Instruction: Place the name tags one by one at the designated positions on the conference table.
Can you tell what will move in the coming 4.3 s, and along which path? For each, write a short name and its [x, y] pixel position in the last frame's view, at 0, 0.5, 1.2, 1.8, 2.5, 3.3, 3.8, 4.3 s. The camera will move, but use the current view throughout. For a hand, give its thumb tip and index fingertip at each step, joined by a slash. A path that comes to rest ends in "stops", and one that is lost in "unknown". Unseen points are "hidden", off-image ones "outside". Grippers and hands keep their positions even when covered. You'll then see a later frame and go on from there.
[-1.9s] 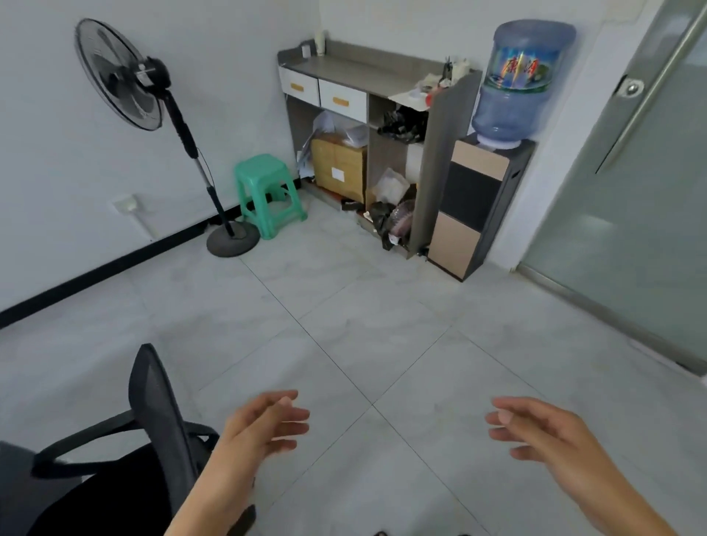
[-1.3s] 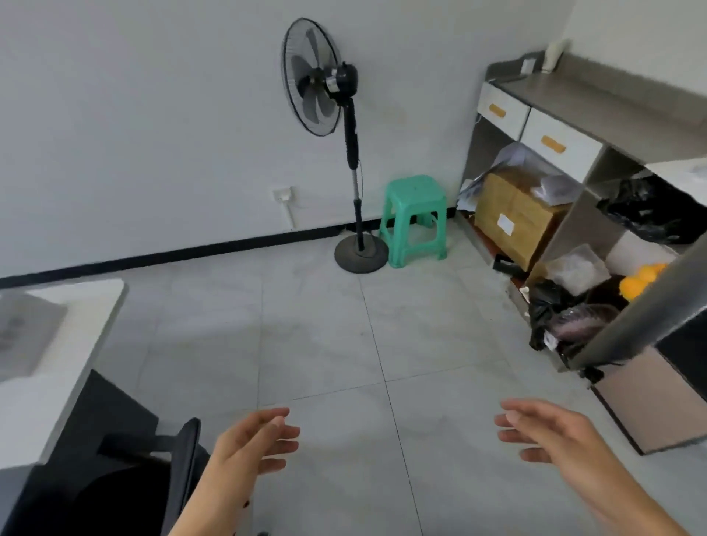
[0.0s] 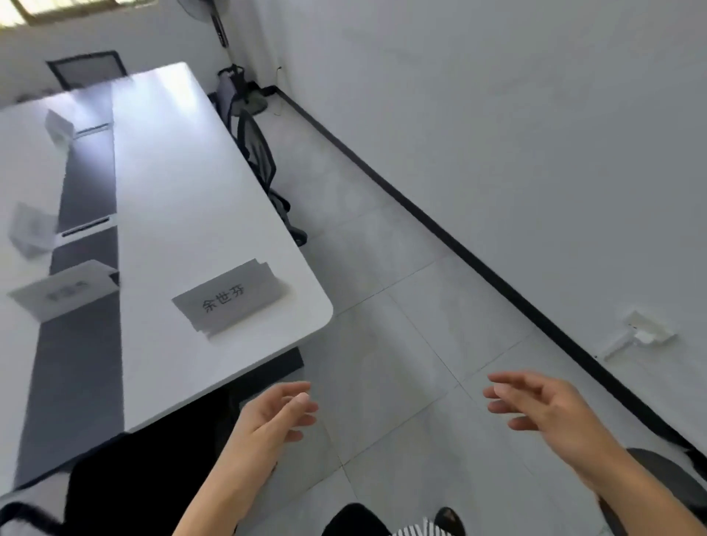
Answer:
white name tag reading 余世芬: [224, 297] [224, 297] [226, 295] [151, 300] [148, 274] [282, 173] [242, 131] [219, 124]
white name tag reading 李杰: hidden hidden hidden [239, 286] [224, 241] [351, 149] [302, 99] [262, 91]
left hand: [304, 400]/[315, 392] [213, 328]/[221, 323] [197, 307]/[192, 291] [101, 306]/[118, 307] [109, 290]/[131, 282] [261, 174]/[266, 182] [225, 141]/[235, 133] [210, 117]/[213, 138]
right hand: [499, 389]/[488, 379] [359, 275]/[355, 274] [291, 259]/[289, 260] [259, 278]/[252, 255] [244, 224]/[248, 225] [371, 132]/[368, 139] [316, 84]/[314, 90] [272, 79]/[269, 81]

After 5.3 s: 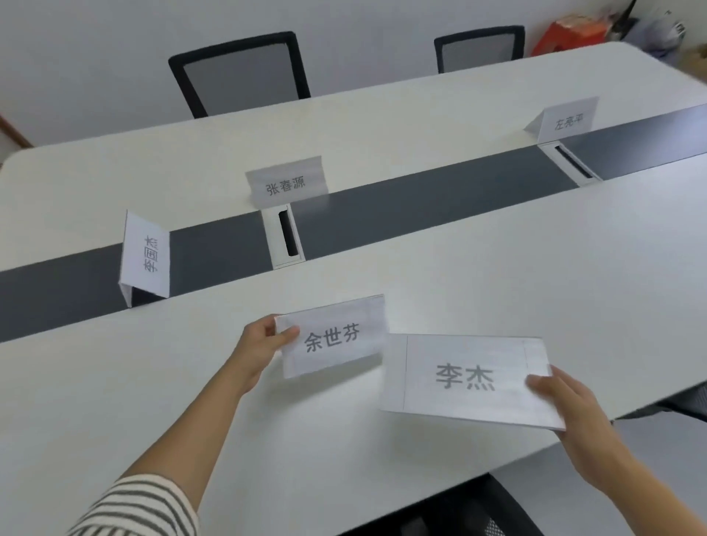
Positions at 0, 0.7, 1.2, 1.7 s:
white name tag reading 余世芬: [333, 336] [332, 330] [316, 271] [317, 266]
white name tag reading 李杰: [470, 379] [448, 354] [455, 347] [455, 342]
left hand: [297, 330]/[297, 324] [320, 324]/[329, 304] [302, 267]/[314, 254] [306, 264]/[312, 248]
right hand: [531, 379]/[505, 374] [499, 350]/[476, 340] [505, 346]/[482, 334] [504, 341]/[483, 331]

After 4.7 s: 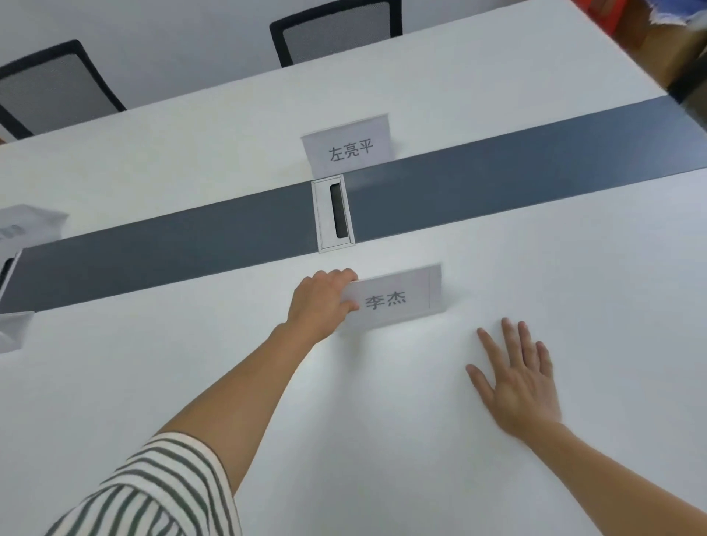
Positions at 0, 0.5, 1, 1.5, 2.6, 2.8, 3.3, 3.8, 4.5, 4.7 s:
white name tag reading 李杰: [387, 298] [387, 255] [386, 254] stops
left hand: [357, 296]/[353, 276] [358, 253]/[357, 236] [354, 253]/[349, 226] outside/[327, 518] unknown
right hand: [475, 366]/[487, 332] [476, 364]/[487, 334] [475, 368]/[487, 333] [483, 442]/[484, 414] unknown

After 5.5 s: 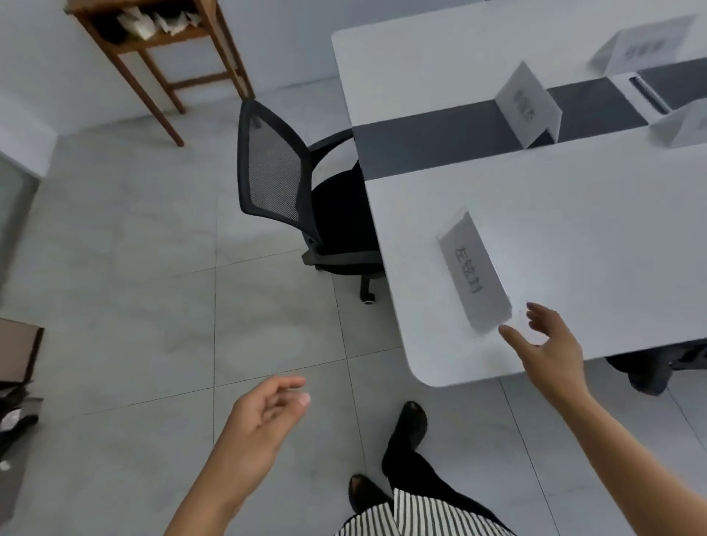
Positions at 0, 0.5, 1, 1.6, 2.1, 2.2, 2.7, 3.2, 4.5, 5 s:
white name tag reading 左铉封: [474, 271] [472, 267] [443, 318] outside outside outside outside outside outside outside
left hand: [311, 396]/[311, 384] [306, 363]/[307, 358] [270, 355]/[277, 345] outside outside outside outside unknown
right hand: [501, 329]/[525, 306] [481, 295]/[504, 285] [482, 363]/[479, 347] outside outside unknown

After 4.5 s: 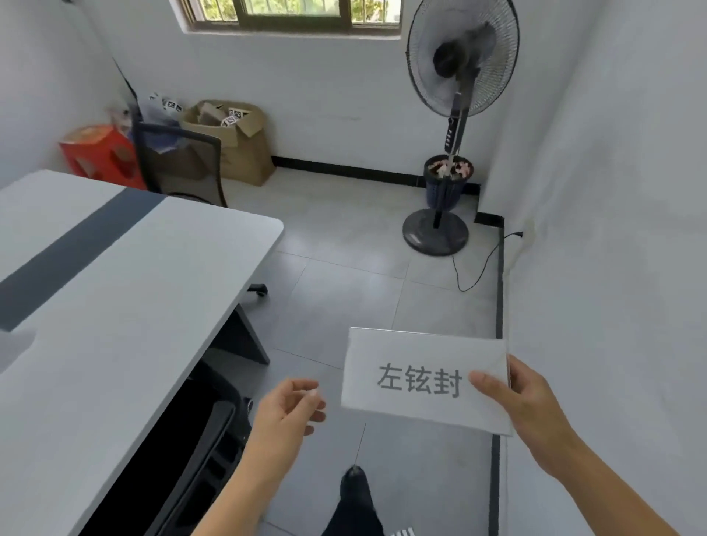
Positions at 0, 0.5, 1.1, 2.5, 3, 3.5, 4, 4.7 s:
white name tag reading 左铉封: [424, 380] [411, 192] [380, 109] [171, 75] [111, 97] [63, 179] [29, 247] [17, 262]
left hand: [317, 390]/[323, 385] [317, 214]/[321, 217] [322, 123]/[324, 124] [180, 104]/[178, 104] [126, 140]/[128, 144] [127, 215]/[135, 231] [130, 221]/[142, 239] [132, 222]/[143, 240]
right hand: [470, 377]/[467, 361] [435, 183]/[438, 187] [394, 98]/[394, 97] [169, 63]/[168, 69] [101, 77]/[101, 96] [50, 167]/[46, 173] [20, 236]/[5, 243] [38, 257]/outside

